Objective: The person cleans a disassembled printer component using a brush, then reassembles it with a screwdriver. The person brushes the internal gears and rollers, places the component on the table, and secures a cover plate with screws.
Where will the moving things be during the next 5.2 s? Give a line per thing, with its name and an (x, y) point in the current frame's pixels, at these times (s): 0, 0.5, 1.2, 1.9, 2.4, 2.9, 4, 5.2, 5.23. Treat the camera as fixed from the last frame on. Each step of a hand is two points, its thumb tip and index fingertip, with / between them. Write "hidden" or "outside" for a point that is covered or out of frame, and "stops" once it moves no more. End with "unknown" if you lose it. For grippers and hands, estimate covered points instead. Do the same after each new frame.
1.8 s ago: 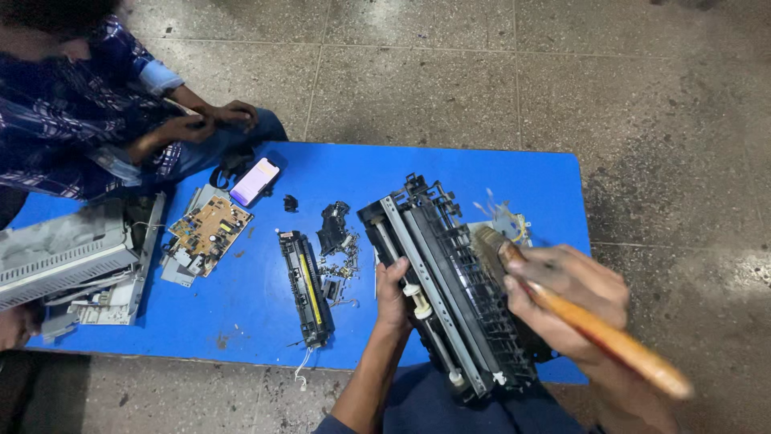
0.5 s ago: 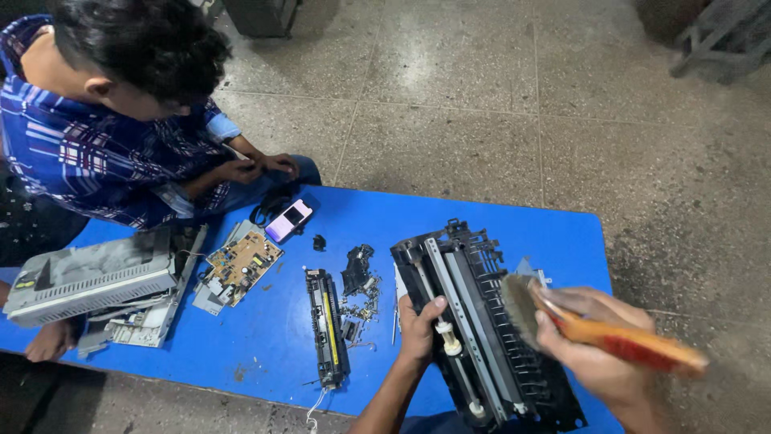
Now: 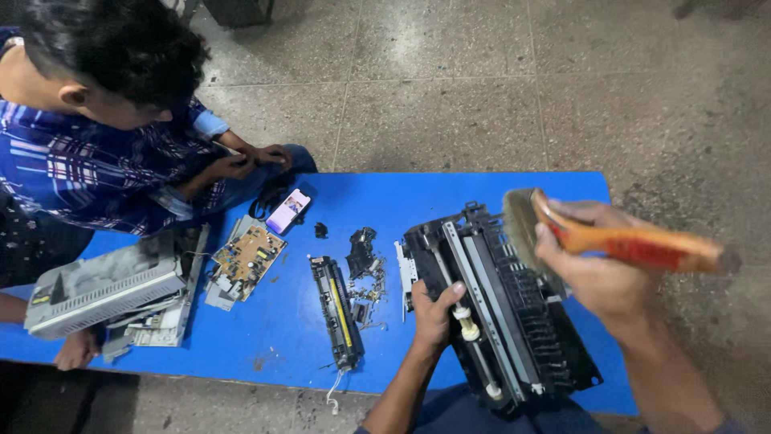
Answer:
black printer roller assembly: (494, 311) (486, 303) (449, 274) (425, 265) (424, 266) (464, 274) (499, 287) stops
paintbrush with orange handle: (596, 241) (584, 224) (549, 350) (546, 355) (545, 340) (525, 291) (583, 300) stops
left hand: (459, 285)/(458, 281) (460, 284)/(458, 284) (426, 258)/(424, 255) (381, 249)/(385, 242) (386, 248)/(389, 244) (448, 260)/(447, 259) (475, 269)/(474, 267) (464, 264)/(467, 260) (464, 264)/(465, 257)
right hand: (542, 237)/(555, 213) (528, 208)/(552, 194) (527, 353)/(528, 331) (558, 318)/(515, 304) (538, 323)/(517, 288) (490, 268)/(497, 260) (539, 332)/(570, 297) (542, 323)/(572, 315) (544, 323)/(572, 313)

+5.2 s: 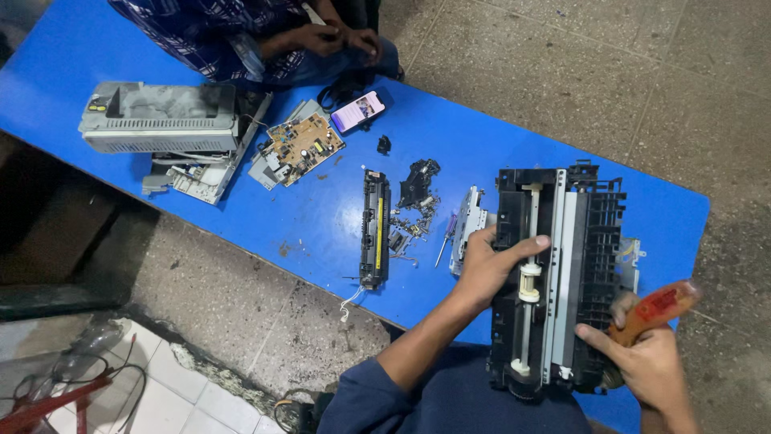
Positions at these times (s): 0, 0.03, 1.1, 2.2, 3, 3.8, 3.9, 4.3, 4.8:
black printer roller assembly: (557, 277) (555, 278) (482, 212) (461, 182) (473, 184) (513, 188) (517, 193) (532, 199) (528, 207)
paintbrush with orange handle: (636, 321) (636, 321) (701, 343) (611, 364) (650, 380) (628, 387) (635, 376) (627, 384) (620, 388)
left hand: (542, 245)/(541, 241) (541, 245)/(540, 238) (482, 240)/(490, 227) (485, 249)/(483, 212) (490, 254)/(489, 215) (521, 267)/(514, 234) (532, 268)/(522, 245) (537, 276)/(528, 251) (530, 277)/(525, 250)
right hand: (579, 330)/(617, 334) (581, 330)/(618, 332) outside/(692, 303) (577, 354)/(577, 320) (599, 351)/(616, 326) (578, 339)/(590, 314) (572, 359)/(583, 340) (585, 358)/(599, 325) (580, 361)/(594, 339)

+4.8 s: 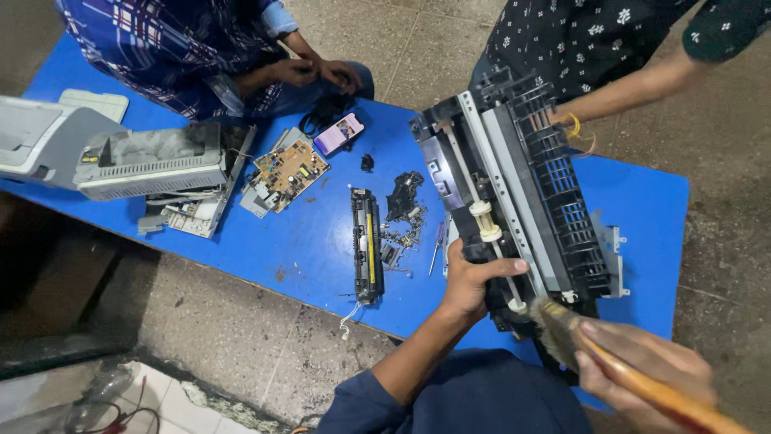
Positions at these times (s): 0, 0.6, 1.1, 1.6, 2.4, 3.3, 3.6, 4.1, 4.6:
black printer roller assembly: (512, 199) (496, 201) (479, 206) (468, 206) (486, 213) (550, 244) (570, 253) (582, 266) (594, 255)
paintbrush with orange handle: (620, 368) (631, 366) (622, 361) (630, 364) (602, 363) (569, 323) (584, 332) (590, 342) (609, 334)
left hand: (522, 268)/(514, 241) (506, 256)/(493, 231) (495, 251)/(485, 231) (479, 249)/(484, 228) (497, 258)/(490, 236) (469, 203)/(475, 195) (387, 156)/(373, 145) (380, 159)/(365, 144) (449, 192)/(439, 185)
right hand: (579, 345)/(589, 322) (577, 349)/(592, 312) (576, 346)/(597, 313) (567, 333)/(600, 302) (564, 354)/(573, 316) (572, 302)/(550, 280) (588, 311)/(564, 293) (596, 318)/(573, 302) (613, 318)/(589, 297)

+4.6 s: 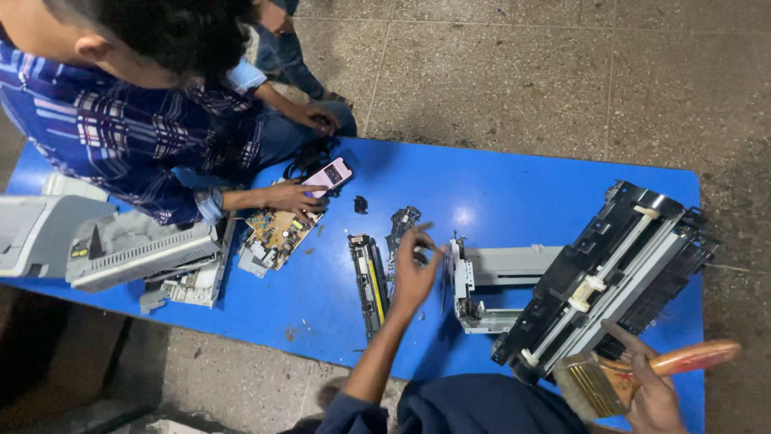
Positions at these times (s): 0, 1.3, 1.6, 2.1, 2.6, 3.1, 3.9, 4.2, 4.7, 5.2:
black printer roller assembly: (606, 286) (504, 277) (536, 268) (505, 268) (504, 250) (479, 255) (487, 249) (471, 234) (501, 268) (464, 264)
paintbrush with orange handle: (636, 374) outside (611, 432) (599, 402) (621, 403) (682, 418) outside (599, 426) outside (672, 398)
left hand: (442, 251)/(431, 245) (456, 308)/(454, 276) (490, 301)/(482, 274) (504, 310)/(488, 284) (496, 312)/(478, 284) (450, 291)/(444, 261) (466, 296)/(471, 266) (469, 296)/(458, 264) (464, 335)/(497, 294) (420, 297)/(464, 249)
right hand: (638, 357)/(608, 331) (617, 419)/(637, 366) (562, 405)/(572, 363) (553, 385)/(557, 342) (559, 377)/(570, 342) (629, 401)/(631, 349) (545, 424)/(528, 373) (555, 411)/(549, 366) outside/(579, 406) (645, 388)/(719, 326)

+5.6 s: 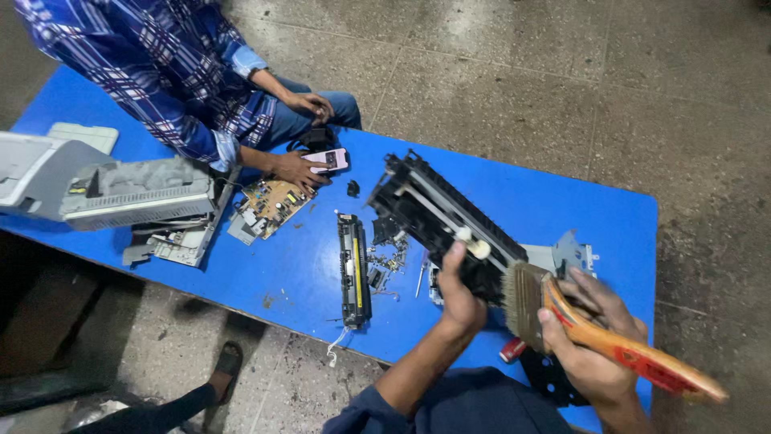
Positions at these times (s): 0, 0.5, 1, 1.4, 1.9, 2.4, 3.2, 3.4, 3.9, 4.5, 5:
black printer roller assembly: (448, 231) (448, 251) (502, 269) (461, 298) (442, 270) (405, 251) (418, 251) (431, 244) (462, 239) (460, 251) (488, 256)
paintbrush with orange handle: (590, 334) (588, 354) (596, 323) (560, 321) (616, 355) (549, 318) (537, 297) (519, 299) (540, 278) (598, 278) (589, 237)
left hand: (465, 247)/(480, 235) (447, 261)/(461, 239) (449, 272)/(501, 255) (447, 263)/(473, 250) (414, 244)/(440, 228) (407, 261)/(432, 235) (419, 260)/(415, 230) (450, 266)/(389, 214) (460, 233)/(415, 198) (447, 235)/(437, 218) (480, 248)/(460, 228)
right hand: (544, 314)/(576, 272) (579, 327)/(580, 323) (555, 319)/(554, 305) (532, 322)/(523, 307) (613, 343)/(590, 294) (508, 302)/(502, 290) (505, 293)/(501, 276) (511, 288)/(499, 274) (531, 270)/(518, 259) (582, 261)/(588, 236) (548, 226)/(560, 201)

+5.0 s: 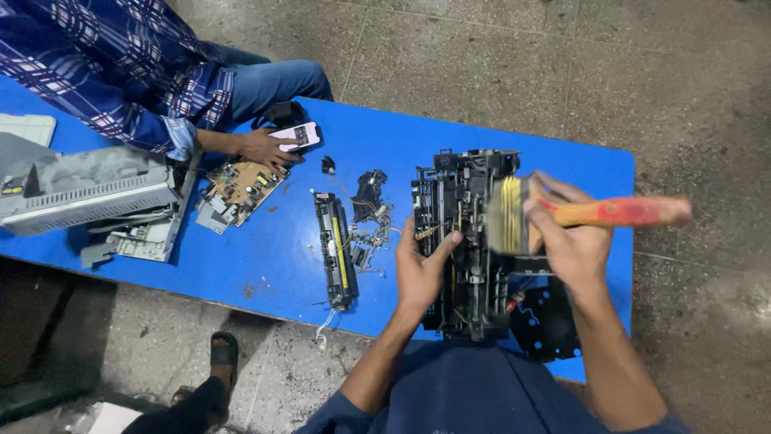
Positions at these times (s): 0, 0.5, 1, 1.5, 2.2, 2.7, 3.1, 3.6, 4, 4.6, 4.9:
black printer roller assembly: (465, 241) (479, 239) (470, 232) (460, 218) (456, 191) (457, 209) (474, 209) (477, 202) (475, 215) (485, 225) (492, 234)
paintbrush with orange handle: (566, 215) (552, 241) (513, 299) (538, 287) (512, 282) (549, 296) (560, 272) (555, 277) (596, 266) (560, 252) (576, 274)
left hand: (457, 233)/(435, 213) (469, 232)/(447, 215) (466, 221)/(445, 207) (450, 213)/(433, 203) (445, 199)/(430, 193) (448, 209)/(436, 203) (465, 206)/(452, 200) (464, 208)/(451, 202) (460, 211)/(450, 202) (471, 224)/(457, 211) (481, 228)/(469, 217)
right hand: (525, 206)/(536, 179) (523, 230)/(540, 203) (493, 280)/(500, 244) (505, 282)/(506, 255) (498, 276)/(509, 254) (514, 271)/(528, 242) (524, 262)/(536, 239) (520, 267)/(530, 251) (563, 262)/(587, 225) (524, 241)/(536, 221) (540, 256)/(552, 232)

